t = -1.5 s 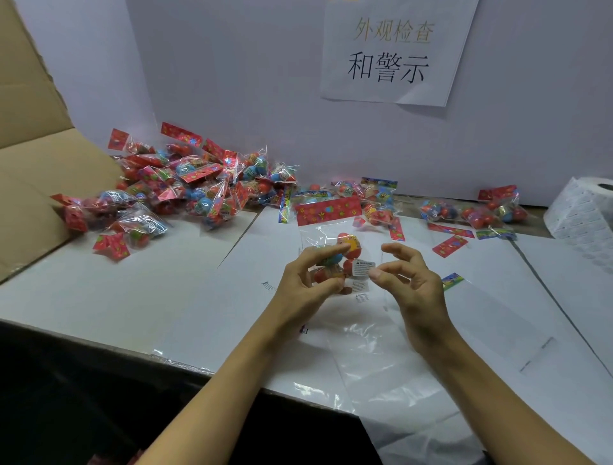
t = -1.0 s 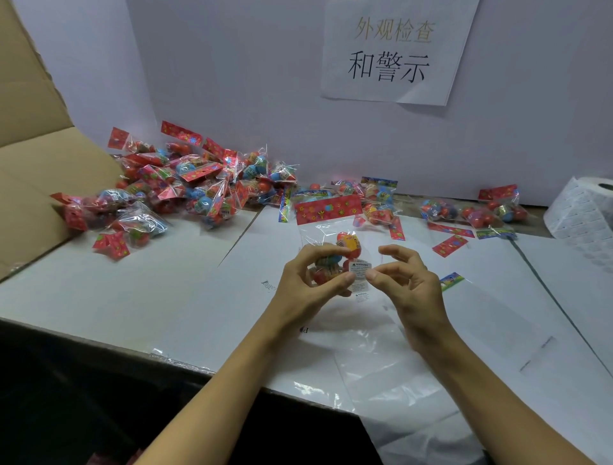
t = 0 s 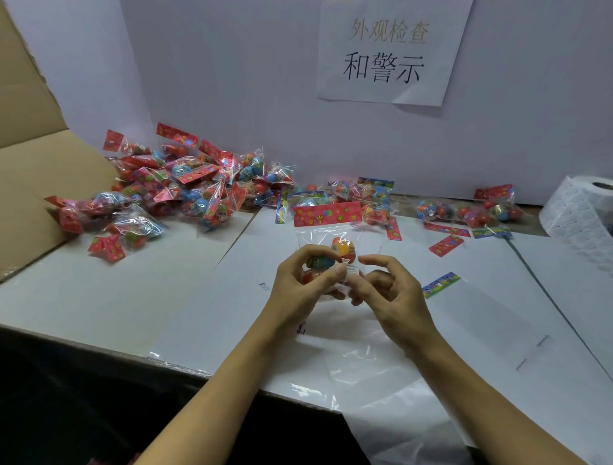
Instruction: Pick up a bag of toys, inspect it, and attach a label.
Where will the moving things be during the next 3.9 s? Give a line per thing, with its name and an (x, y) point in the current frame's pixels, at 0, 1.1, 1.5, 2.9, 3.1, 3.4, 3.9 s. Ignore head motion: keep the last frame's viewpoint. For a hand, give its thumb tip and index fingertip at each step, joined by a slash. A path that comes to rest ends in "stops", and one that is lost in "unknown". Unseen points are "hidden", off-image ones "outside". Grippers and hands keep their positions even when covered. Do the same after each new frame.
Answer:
small white warning label: (351, 275) (351, 279) (362, 267) hidden hidden hidden hidden
left hand: (342, 265)/(342, 256) (342, 277)/(346, 259) (342, 273)/(340, 229) unknown
right hand: (351, 277)/(358, 257) (364, 269)/(359, 260) (363, 265)/(362, 260) outside (560, 299)/(550, 306) (358, 273)/(355, 277) (327, 281)/(319, 277)

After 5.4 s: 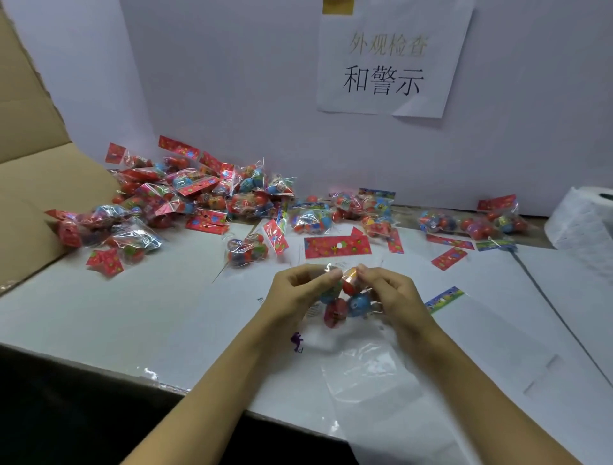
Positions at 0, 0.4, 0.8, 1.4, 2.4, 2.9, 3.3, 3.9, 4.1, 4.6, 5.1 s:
clear bag of toy eggs with red header (blue, green, orange, red): (342, 290) (341, 304) (348, 294) (363, 284) (362, 285) (341, 267) (348, 263) (346, 278) (346, 279) (347, 280) (345, 255)
small purple scrap: (297, 340) (297, 340) (297, 340) (295, 343) (217, 237) stops
left hand: (342, 274)/(341, 281) (338, 283)/(344, 287) (336, 274)/(344, 283) (288, 340)/(295, 339) (350, 283)/(350, 285) (332, 269)/(331, 268) (336, 275)/(342, 264) (333, 269)/(338, 272) (335, 271)/(339, 273) (340, 272)/(344, 274) (345, 288)/(351, 292)
right hand: (359, 261)/(348, 278) (344, 282)/(342, 291) (351, 275)/(354, 290) (367, 262)/(367, 279) (364, 264)/(364, 282) (371, 263)/(380, 259) (345, 279)/(355, 261) (363, 258)/(350, 269) (367, 260)/(351, 271) (367, 258)/(351, 271) (344, 275)/(340, 289)

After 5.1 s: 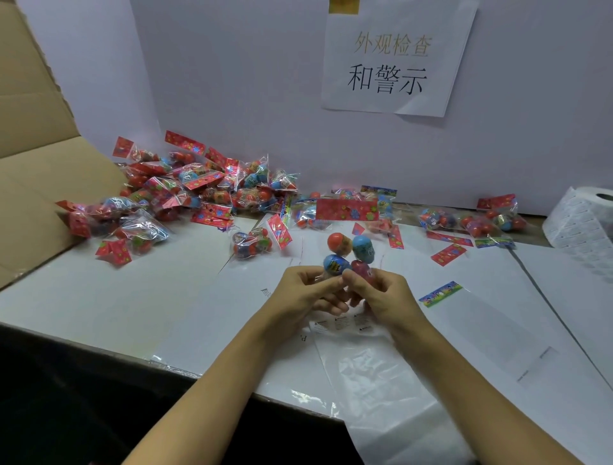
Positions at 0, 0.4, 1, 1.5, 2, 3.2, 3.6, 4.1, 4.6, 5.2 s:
clear bag of toy eggs with red header (blue, green, orange, red): (349, 247) (345, 241) (353, 239) (349, 242) (343, 239) (347, 242) (338, 255) (351, 296) (357, 276) (333, 257)
translucent backing sheet with warning labels: (375, 369) (375, 369) (375, 369) (375, 369) (375, 369) (375, 369) (375, 369) (375, 369) (375, 369) (384, 352)
left hand: (348, 279)/(354, 283) (342, 272)/(345, 271) (328, 271)/(339, 268) (337, 274)/(345, 275) (321, 271)/(330, 267) (324, 263)/(320, 252) (316, 243)/(325, 259) (345, 273)/(347, 278) (353, 287)/(336, 244) (358, 296)/(323, 235)
right hand: (347, 266)/(343, 280) (350, 271)/(343, 276) (356, 270)/(350, 279) (354, 274)/(347, 282) (359, 275)/(344, 276) (361, 260)/(353, 276) (358, 272)/(349, 284) (356, 269)/(349, 279) (369, 252)/(361, 264) (373, 271)/(389, 245)

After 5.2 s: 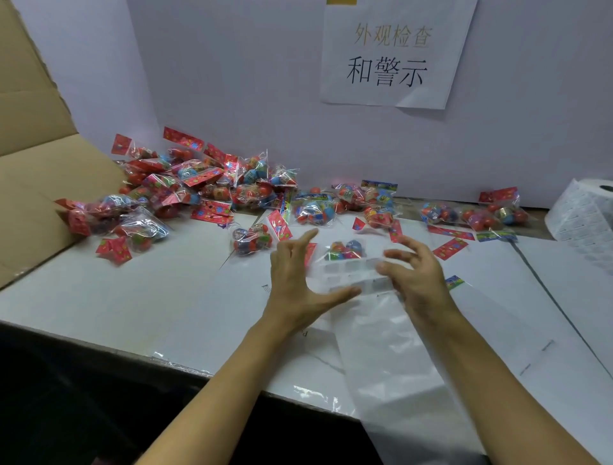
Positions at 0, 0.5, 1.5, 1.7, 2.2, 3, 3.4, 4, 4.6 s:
clear bag of toy eggs with red header (blue, green, orange, red): (339, 252) (339, 252) (339, 252) (339, 252) (339, 252) (339, 252) (339, 252) (299, 259) (315, 275)
translucent backing sheet with warning labels: (385, 347) (371, 334) (353, 334) (357, 334) (372, 343) (379, 367) stops
small white warning label: hidden hidden hidden hidden hidden hidden (394, 223) (410, 212) (392, 219)
left hand: (360, 291)/(323, 230) (340, 277)/(332, 237) (329, 289)/(317, 222) (337, 291)/(317, 225) (337, 270)/(326, 259) (349, 267)/(358, 279) (308, 270)/(303, 254) (268, 233)/(295, 226) (290, 238)/(325, 235)
right hand: (374, 266)/(391, 240) (365, 269)/(364, 261) (363, 271)/(363, 275) (350, 277)/(354, 274) (438, 235)/(433, 242) (349, 269)/(349, 269) (383, 244)/(397, 225) (373, 245)/(410, 214) (355, 257)/(393, 219)

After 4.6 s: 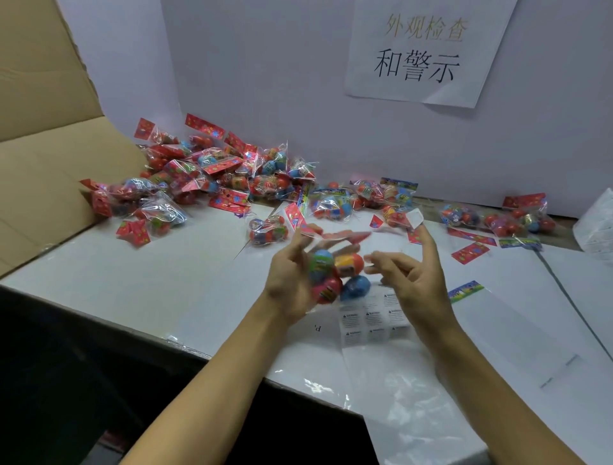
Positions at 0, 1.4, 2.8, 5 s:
clear bag of toy eggs with red header (blue, green, orange, red): (336, 269) (353, 243) (347, 238) (383, 243)
small white warning label: (415, 219) (405, 233) (367, 259) (397, 275)
left hand: (308, 232)/(345, 231) (353, 253)/(350, 216) (357, 262)/(352, 232) (360, 257)/(348, 224)
right hand: (374, 254)/(416, 218) (412, 240)/(409, 236) (372, 258)/(376, 264) (395, 238)/(389, 239)

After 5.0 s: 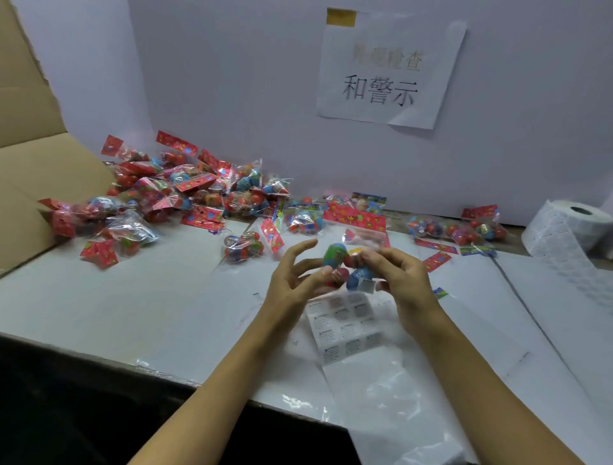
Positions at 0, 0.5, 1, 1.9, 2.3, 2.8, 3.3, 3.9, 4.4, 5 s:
clear bag of toy eggs with red header (blue, green, orange, red): (351, 257) (427, 340) hidden hidden hidden hidden hidden hidden hidden hidden
clear bag of mostly red toy eggs with red header: (248, 245) (248, 245) (248, 245) (248, 245) (252, 247) (256, 234) (347, 266) (336, 294) (337, 292) (337, 255)
small white warning label: (366, 286) (477, 370) hidden hidden hidden hidden hidden hidden hidden hidden
right hand: (363, 251)/(357, 252) (447, 328)/(440, 331) outside (339, 289)/(342, 271) (347, 278)/(355, 263) (341, 281)/(350, 264) (363, 253)/(349, 262) (341, 269)/(337, 286) (344, 269)/(342, 282) (340, 277)/(336, 273)

